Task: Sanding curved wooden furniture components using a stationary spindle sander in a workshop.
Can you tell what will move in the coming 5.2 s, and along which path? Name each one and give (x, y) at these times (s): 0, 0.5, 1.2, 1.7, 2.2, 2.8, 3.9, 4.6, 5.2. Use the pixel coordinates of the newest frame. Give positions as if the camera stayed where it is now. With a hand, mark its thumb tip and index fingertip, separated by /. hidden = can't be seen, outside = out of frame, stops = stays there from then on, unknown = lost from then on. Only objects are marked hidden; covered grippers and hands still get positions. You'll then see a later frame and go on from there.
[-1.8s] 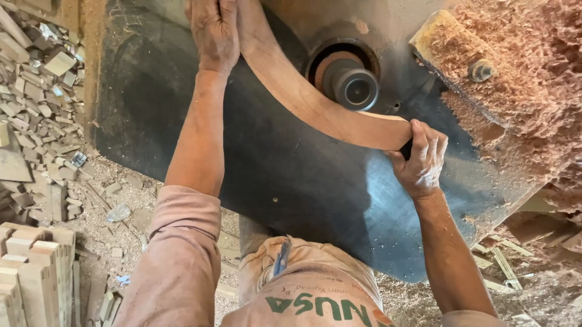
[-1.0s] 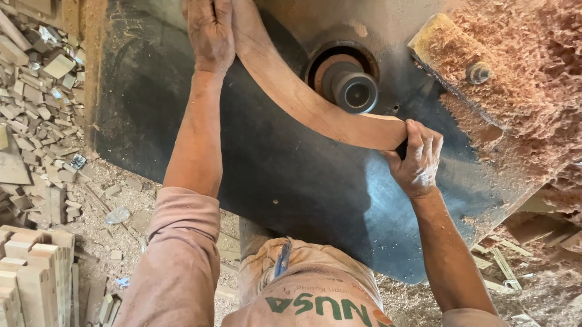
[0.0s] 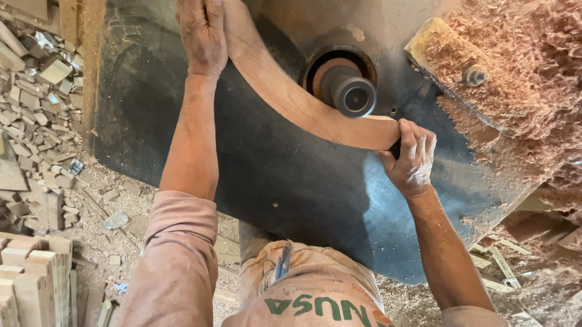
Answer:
curved reddish wooden piece: (293, 104) (291, 102) (287, 102) (284, 101) (269, 104) (307, 198) (367, 235) (372, 260) (394, 273)
left hand: outside outside outside outside (177, 0)/outside (215, 181)/(177, 161) (271, 243)/(276, 210) (266, 291)/(286, 263) (282, 262)/(293, 242)
right hand: (377, 150)/(403, 122) (374, 149)/(401, 121) (371, 149)/(397, 120) (369, 147)/(395, 118) (357, 152)/(382, 124) (389, 212)/(414, 211) (276, 261)/(294, 249) (307, 254)/(343, 268) (323, 279)/(353, 296)

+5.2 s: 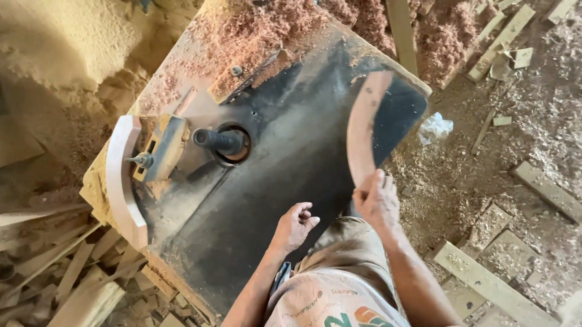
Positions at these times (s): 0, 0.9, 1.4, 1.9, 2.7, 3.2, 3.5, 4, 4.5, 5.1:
curved reddish wooden piece: (360, 132) (378, 204) (317, 165) (318, 158) (309, 163) (311, 160) (310, 162) (304, 147) (292, 127) (276, 127)
left hand: (317, 220)/(310, 206) (284, 191)/(284, 184) (306, 240)/(281, 232) (311, 239)/(285, 225) (299, 237)/(278, 227) (286, 235)/(267, 227) (247, 207)/(252, 205) (253, 189)/(243, 196) (242, 171)/(234, 176) (226, 167)/(218, 171)
right hand: (358, 193)/(383, 170) (435, 229)/(403, 240) (350, 133)/(354, 116) (338, 182)/(340, 169) (355, 153)/(359, 113) (353, 126)/(347, 99) (327, 99)/(334, 92) (333, 96)/(313, 85) (320, 76)/(301, 65) (303, 79)/(287, 64)

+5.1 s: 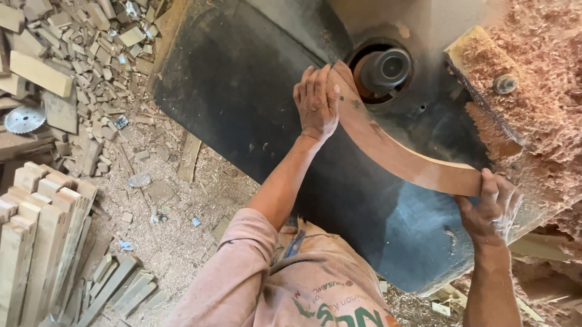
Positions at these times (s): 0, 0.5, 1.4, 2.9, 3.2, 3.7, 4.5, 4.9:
curved reddish wooden piece: (391, 156) (397, 170) (394, 156) (394, 147) (393, 144) (390, 135) (374, 114) (362, 103)
left hand: (335, 87)/(330, 67) (337, 103)/(331, 82) (341, 87)/(334, 67) (339, 73)/(332, 55) (338, 70)/(331, 51) (335, 60)/(327, 40) (321, 38)/(314, 19) (309, 26)/(302, 7)
right hand: (457, 186)/(486, 171) (461, 200)/(488, 184) (460, 189)/(488, 173) (460, 178)/(488, 162) (460, 173)/(488, 157) (462, 167)/(488, 147) (451, 151)/(476, 128) (436, 137)/(465, 115)

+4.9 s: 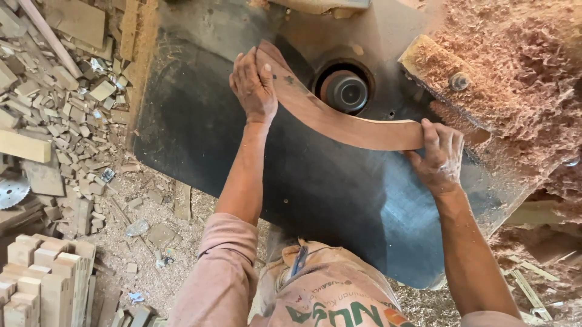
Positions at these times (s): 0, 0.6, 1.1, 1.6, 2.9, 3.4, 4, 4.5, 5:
curved reddish wooden piece: (332, 124) (313, 143) (353, 211) (348, 210) (332, 226) (335, 230) (339, 237) (341, 239) (321, 236)
left hand: (265, 66)/(256, 50) (248, 102)/(229, 89) (285, 200)/(272, 178) (278, 195)/(273, 180) (226, 220)/(239, 215) (247, 233)/(270, 213) (247, 232)/(271, 214) (249, 235)/(279, 220) (235, 209)/(252, 200)
right hand: (407, 143)/(426, 120) (394, 170)/(410, 162) (393, 222)/(416, 212) (337, 227)/(354, 210) (329, 280)/(339, 279) (310, 232)/(324, 232) (279, 238)/(295, 236) (291, 257)/(306, 258) (358, 270)/(396, 277)

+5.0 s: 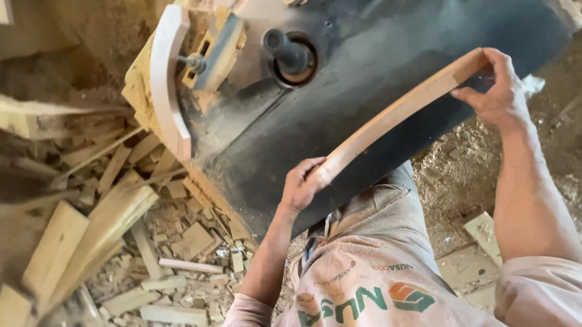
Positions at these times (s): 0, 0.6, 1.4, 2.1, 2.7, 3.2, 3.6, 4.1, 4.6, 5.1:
curved reddish wooden piece: (393, 115) (356, 123) (362, 68) (352, 63) (349, 56) (346, 56) (338, 58) (326, 63) (318, 68) (307, 84)
left hand: (321, 175)/(324, 159) (278, 143)/(262, 142) (286, 101)/(270, 104) (280, 91)/(265, 96) (276, 86)/(261, 91) (273, 86)/(258, 91) (269, 88)/(254, 92) (261, 89)/(246, 94) (254, 94)/(240, 98) (241, 108)/(230, 112)
right hand: (455, 92)/(484, 50) (415, 96)/(414, 46) (412, 20)/outside (403, 5)/outside (396, 5)/outside (391, 6)/outside (383, 5)/outside (372, 8)/outside (363, 13)/outside (360, 31)/(352, 6)

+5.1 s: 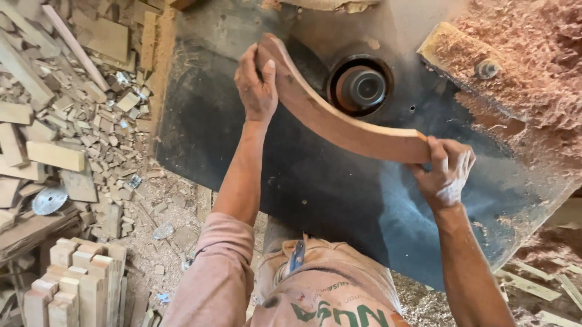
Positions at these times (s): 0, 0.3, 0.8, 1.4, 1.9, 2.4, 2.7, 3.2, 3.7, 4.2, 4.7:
curved reddish wooden piece: (335, 127) (331, 161) (416, 225) (413, 226) (413, 230) (414, 223) (417, 208) (407, 201) (418, 213) (431, 226) (428, 217)
left hand: (269, 64)/(258, 47) (260, 126)/(237, 116) (323, 242)/(323, 219) (292, 241)/(317, 234) (285, 234)/(316, 237) (291, 234)/(318, 233) (291, 233)/(317, 235) (298, 236)/(323, 241) (293, 236)/(318, 236) (299, 244)/(321, 245) (298, 244)/(321, 249)
right hand: (409, 155)/(432, 139) (415, 198)/(426, 201) (449, 255)/(487, 268) (388, 249)/(399, 246) (325, 239)/(344, 244) (419, 233)/(444, 250) (338, 230)/(363, 236) (316, 242)/(338, 249) (357, 219)/(390, 232) (394, 214)/(425, 240) (387, 205)/(428, 230)

